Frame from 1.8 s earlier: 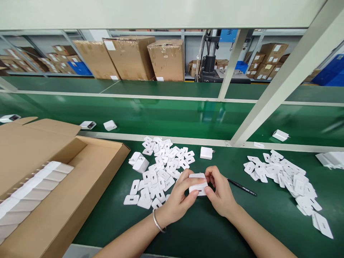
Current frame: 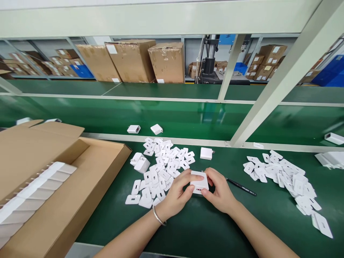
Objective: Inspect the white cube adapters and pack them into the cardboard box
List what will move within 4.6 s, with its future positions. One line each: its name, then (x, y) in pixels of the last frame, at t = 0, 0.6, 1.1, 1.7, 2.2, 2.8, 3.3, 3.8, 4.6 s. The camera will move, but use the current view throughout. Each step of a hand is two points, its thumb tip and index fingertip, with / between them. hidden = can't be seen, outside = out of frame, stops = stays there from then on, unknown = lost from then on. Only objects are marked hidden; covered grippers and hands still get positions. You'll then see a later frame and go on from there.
white cube adapter: (199, 182) (199, 175) (61, 141) (162, 181) (202, 179) stops
left hand: (194, 185)/(203, 180) (194, 176)/(203, 158) (56, 138)/(59, 133) (157, 170)/(167, 165) (202, 181)/(205, 166) (197, 181)/(203, 176) (197, 179)/(202, 176) (201, 184)/(207, 176) (199, 180)/(203, 175)
right hand: (199, 186)/(209, 187) (207, 181)/(201, 167) (235, 153)/(237, 151) (201, 182)/(196, 166) (201, 184)/(200, 173) (199, 183)/(205, 177) (199, 182)/(208, 183) (205, 180)/(206, 181) (199, 182)/(208, 184)

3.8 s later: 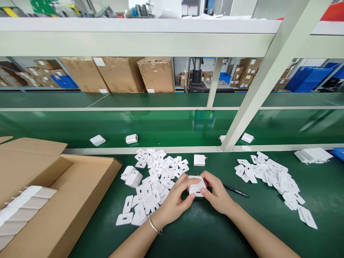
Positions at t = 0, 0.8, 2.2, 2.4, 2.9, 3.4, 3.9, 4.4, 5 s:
white cube adapter: (197, 186) (195, 185) (184, 180) (182, 181) (176, 175) (187, 183) (195, 177) (8, 233) (22, 189)
white cube adapter: (132, 139) (132, 139) (132, 139) (191, 138) (197, 157) (200, 156) stops
left hand: (195, 192)/(201, 182) (193, 187)/(197, 182) (184, 183)/(186, 175) (184, 182)/(186, 176) (175, 174)/(182, 168) (189, 182)/(195, 173) (195, 180)/(188, 155) (104, 180)/(99, 167) (55, 179)/(50, 175)
right hand: (199, 187)/(200, 188) (194, 190)/(202, 190) (197, 153)/(190, 146) (192, 139)/(190, 133) (202, 162)/(196, 150) (195, 177)/(191, 169) (203, 173)/(197, 161) (224, 157)/(219, 151) (228, 155)/(235, 153)

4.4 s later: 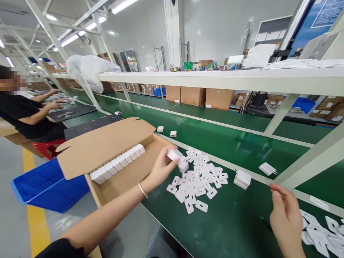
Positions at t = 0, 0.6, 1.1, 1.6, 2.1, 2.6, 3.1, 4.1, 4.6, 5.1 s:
white cube adapter: (175, 155) (145, 145) (147, 145) (155, 149) stops
white cube adapter: (173, 134) (173, 134) (173, 134) (206, 144) (233, 151) (241, 179) (241, 184) (245, 186) (245, 188) (242, 189)
white slotted cover plate: hidden hidden (280, 204) (264, 201) (273, 194) (248, 190) (232, 193) (233, 198) (233, 199) (232, 201)
left hand: (178, 157)/(176, 149) (147, 147)/(145, 144) (146, 142)/(145, 139) (208, 146)/(202, 143) (220, 146)/(217, 146) (221, 174)/(223, 170) (227, 184)/(227, 175) (230, 193)/(229, 179) (229, 191)/(234, 187) (230, 194)/(235, 191)
right hand: (274, 190)/(269, 183) (279, 198)/(292, 202) (279, 200)/(278, 197) (272, 199)/(265, 192) (276, 196)/(269, 187) (249, 196)/(248, 188) (234, 197)/(236, 190) (236, 195)/(234, 184) (236, 196)/(235, 188) (237, 196)/(233, 190)

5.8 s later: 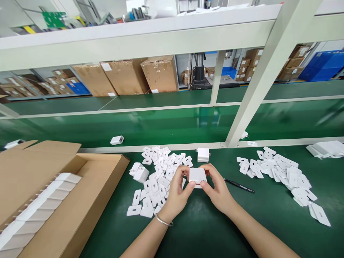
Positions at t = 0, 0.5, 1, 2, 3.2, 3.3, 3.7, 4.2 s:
white cube adapter: (197, 176) (197, 176) (200, 178) (198, 176) (197, 184) (197, 184) (197, 184) (200, 177)
white slotted cover plate: (198, 186) (197, 184) (199, 184) (198, 181) (197, 196) (197, 195) (197, 195) hidden
left hand: (194, 179)/(191, 173) (194, 176)/(191, 175) (195, 178)/(194, 181) (195, 176)/(193, 179) (193, 192)/(192, 182) (193, 190)/(192, 182) (194, 190)/(192, 183) (199, 185)/(199, 166)
right hand: (200, 179)/(198, 173) (199, 177)/(198, 174) (203, 177)/(201, 175) (198, 177)/(198, 175) (198, 195)/(196, 178) (198, 193)/(196, 178) (199, 189)/(197, 180) (202, 180)/(206, 164)

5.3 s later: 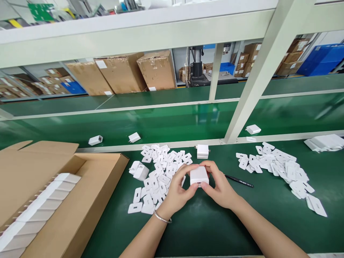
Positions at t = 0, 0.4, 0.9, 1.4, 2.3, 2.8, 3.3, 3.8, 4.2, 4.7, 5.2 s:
white cube adapter: (199, 176) (198, 176) (196, 181) (198, 178) (198, 177) (198, 177) (194, 171) (134, 146) (61, 155) (70, 167) (67, 169)
left hand: (198, 181)/(198, 166) (197, 182)/(201, 173) (193, 187)/(201, 176) (195, 180)/(202, 173) (192, 178)/(202, 172) (192, 178)/(202, 173) (185, 165)/(195, 156) (131, 146)/(131, 137) (76, 153)/(73, 148) (73, 162)/(73, 166) (69, 161)/(70, 159)
right hand: (200, 182)/(199, 167) (197, 182)/(196, 170) (201, 189)/(194, 172) (200, 179)/(196, 172) (197, 180)/(196, 170) (200, 176)/(195, 169) (198, 180)/(196, 162) (224, 148)/(234, 138) (227, 150)/(233, 146) (228, 150)/(230, 145) (225, 151)/(221, 146)

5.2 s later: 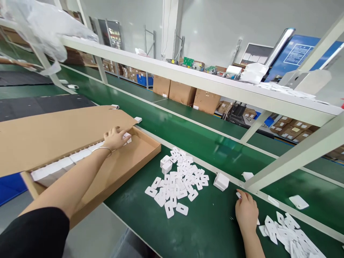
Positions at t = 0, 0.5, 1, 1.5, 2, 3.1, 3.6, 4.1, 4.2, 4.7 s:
white cube adapter: (222, 180) (222, 180) (221, 185) (211, 196) (210, 199) (209, 204) stops
white slotted cover plate: (239, 195) (235, 196) (236, 200) (225, 198) (210, 200) (209, 205) (210, 203) (209, 205) stops
left hand: (131, 133)/(130, 132) (205, 174)/(210, 168) (224, 194)/(227, 180) (211, 199)/(218, 195) (209, 195)/(217, 197) (210, 202)/(217, 201) (210, 196)/(218, 196) (209, 199)/(215, 198) (209, 202)/(217, 198) (210, 205)/(216, 202)
right hand: (241, 197)/(238, 190) (236, 196)/(234, 189) (235, 198)/(237, 198) (223, 199)/(225, 194) (212, 202)/(213, 190) (215, 200)/(210, 195) (215, 198)/(209, 194) (209, 201)/(208, 196) (210, 201)/(208, 195) (207, 206)/(209, 197)

